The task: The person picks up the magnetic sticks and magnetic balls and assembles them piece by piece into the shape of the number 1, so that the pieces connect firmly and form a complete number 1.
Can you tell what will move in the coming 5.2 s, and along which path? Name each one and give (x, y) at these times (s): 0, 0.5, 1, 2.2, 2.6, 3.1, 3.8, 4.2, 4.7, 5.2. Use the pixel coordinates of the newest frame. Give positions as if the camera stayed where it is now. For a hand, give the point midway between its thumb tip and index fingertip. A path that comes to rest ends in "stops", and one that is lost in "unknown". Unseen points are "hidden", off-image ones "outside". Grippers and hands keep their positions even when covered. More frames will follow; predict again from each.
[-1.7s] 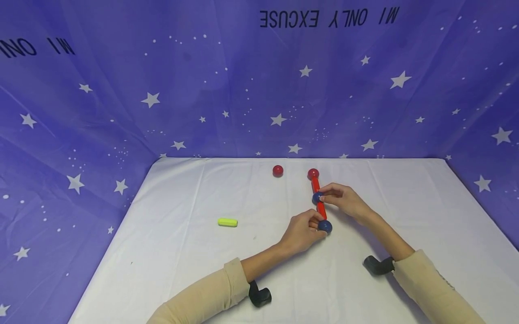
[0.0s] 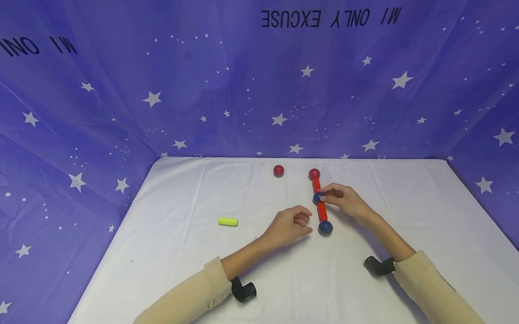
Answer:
yellow magnetic stick: (228, 221) (228, 221) (228, 221) (229, 222) (235, 224) (254, 227) (291, 240) (313, 246) (326, 251) (331, 250)
left hand: (311, 224) (279, 218) (243, 216) (229, 224) (237, 226) (255, 231) (292, 244) (314, 249) (328, 256) (334, 255)

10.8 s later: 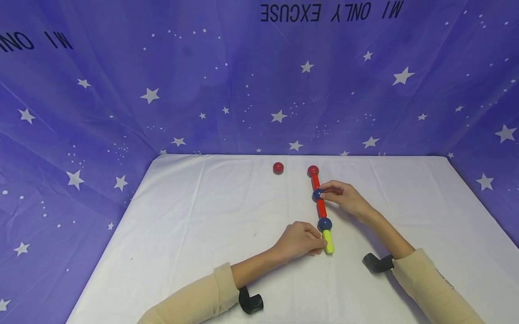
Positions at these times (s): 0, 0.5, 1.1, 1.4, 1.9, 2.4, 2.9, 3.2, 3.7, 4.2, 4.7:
red magnetic ball: (278, 167) (278, 167) (278, 167) (278, 167) (278, 167) (278, 168) (278, 169) (280, 175) (296, 188) (305, 201) (309, 212)
left hand: (324, 244) (311, 223) (285, 185) (279, 175) (277, 167) (278, 167) (277, 169) (280, 174) (295, 188) (305, 202) (309, 213)

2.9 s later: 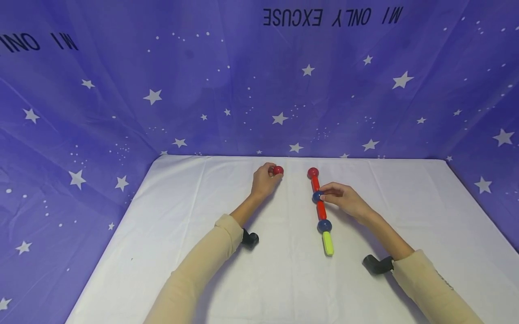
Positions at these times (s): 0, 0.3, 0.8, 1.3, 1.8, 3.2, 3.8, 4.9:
red magnetic ball: (278, 171) (281, 176) (296, 190) (305, 202) (309, 213) (306, 223) (308, 230) (311, 241)
left hand: (278, 170) (281, 176) (295, 190) (305, 203) (309, 215) (307, 224) (309, 231) (311, 244)
right hand: (319, 195) (319, 195) (319, 195) (320, 195) (320, 195) (320, 196) (320, 195) (337, 220)

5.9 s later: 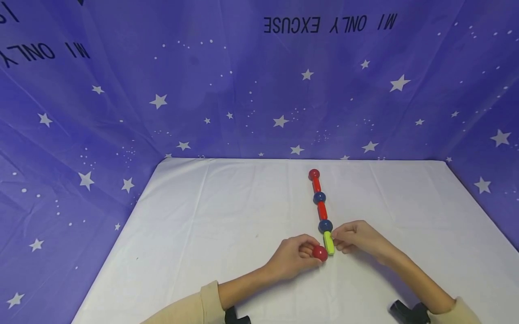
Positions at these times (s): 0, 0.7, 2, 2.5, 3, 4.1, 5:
red magnetic ball: (320, 254) (327, 263) (334, 264) stops
left hand: (321, 257) (329, 267) (335, 267) stops

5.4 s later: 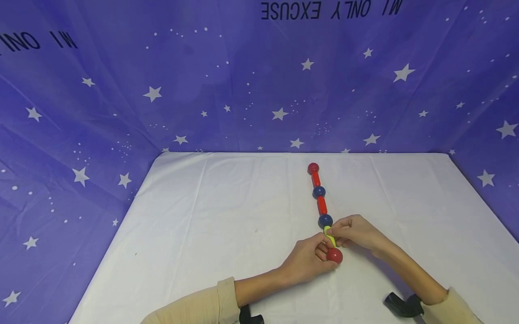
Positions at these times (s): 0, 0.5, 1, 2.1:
yellow magnetic stick: (330, 237) (328, 237) (323, 237) (312, 237)
red magnetic ball: (335, 257) (332, 257) (328, 257) (316, 256)
red and blue magnetic ball-and-stick chain: (319, 192) (315, 193) (312, 193) (303, 193)
left hand: (335, 259) (334, 259) (329, 259) (317, 259)
right hand: (328, 235) (325, 236) (321, 235) (311, 235)

